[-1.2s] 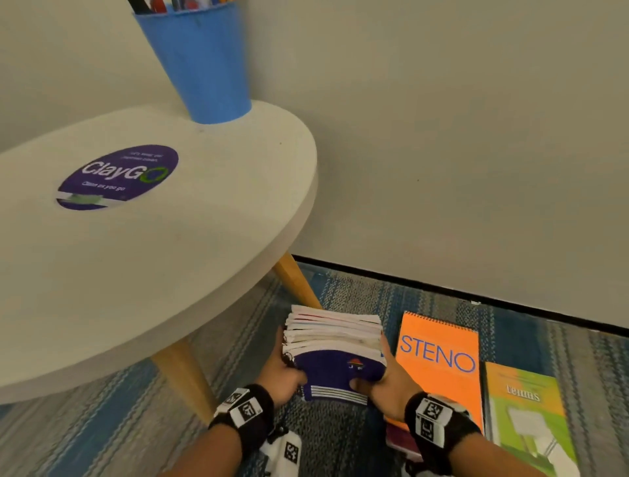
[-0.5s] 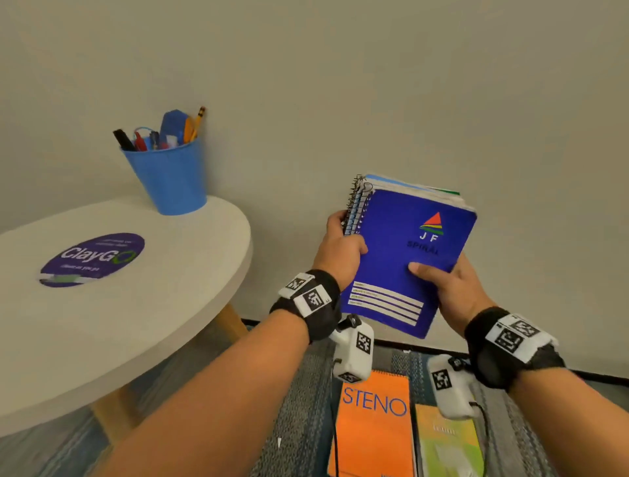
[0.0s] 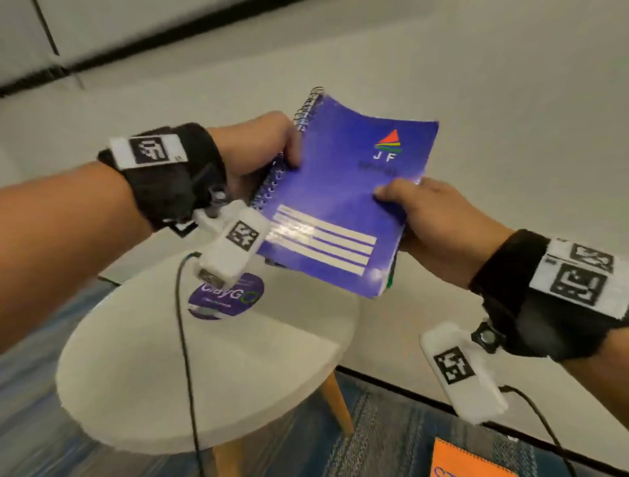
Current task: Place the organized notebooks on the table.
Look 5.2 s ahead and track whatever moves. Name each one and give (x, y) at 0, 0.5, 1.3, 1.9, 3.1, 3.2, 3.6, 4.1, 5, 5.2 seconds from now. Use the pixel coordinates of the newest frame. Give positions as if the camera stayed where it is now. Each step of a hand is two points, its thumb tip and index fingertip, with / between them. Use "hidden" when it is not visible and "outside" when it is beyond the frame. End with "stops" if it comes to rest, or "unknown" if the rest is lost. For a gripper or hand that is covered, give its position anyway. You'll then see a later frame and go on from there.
stack of spiral notebooks with purple cover: (344, 195) (189, 262) (192, 255) (204, 244) hidden hidden hidden hidden hidden hidden
orange STENO pad stack: (467, 464) (467, 464) (467, 464) (467, 464) (467, 464) (467, 464) outside outside outside outside
left hand: (298, 174)/(308, 185) (153, 242)/(166, 259) (171, 244)/(162, 266) (187, 241)/(179, 252) (498, 465)/(490, 467) outside/(451, 476) outside outside outside outside
right hand: (378, 189)/(363, 186) (195, 248)/(204, 251) (195, 262)/(204, 262) (194, 267)/(210, 261) outside outside outside outside outside outside

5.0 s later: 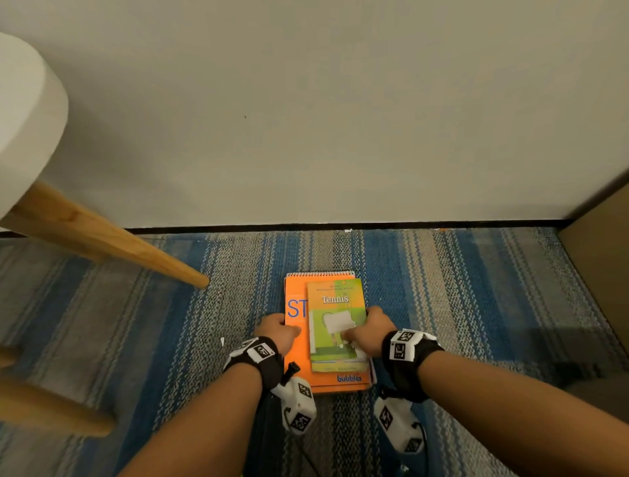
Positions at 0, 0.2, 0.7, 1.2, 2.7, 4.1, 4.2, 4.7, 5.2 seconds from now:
orange STENO pad stack: (319, 332) (305, 331) (242, 336) (251, 344) (339, 250) outside outside outside outside
green Tennis book stack: (337, 325) (327, 322) (344, 330) (313, 346) (338, 285) outside outside outside outside
pink paperback book: (340, 385) (340, 385) (340, 385) (318, 395) (339, 262) hidden hidden hidden hidden
left hand: (303, 327)/(303, 331) (276, 327)/(281, 329) (209, 336)/(198, 329) (219, 342)/(218, 338) (321, 295)/(308, 256) outside outside outside outside
right hand: (342, 336)/(362, 320) (341, 332)/(355, 318) (360, 338)/(360, 324) (310, 349)/(322, 338) (349, 294)/(362, 264) outside outside outside outside

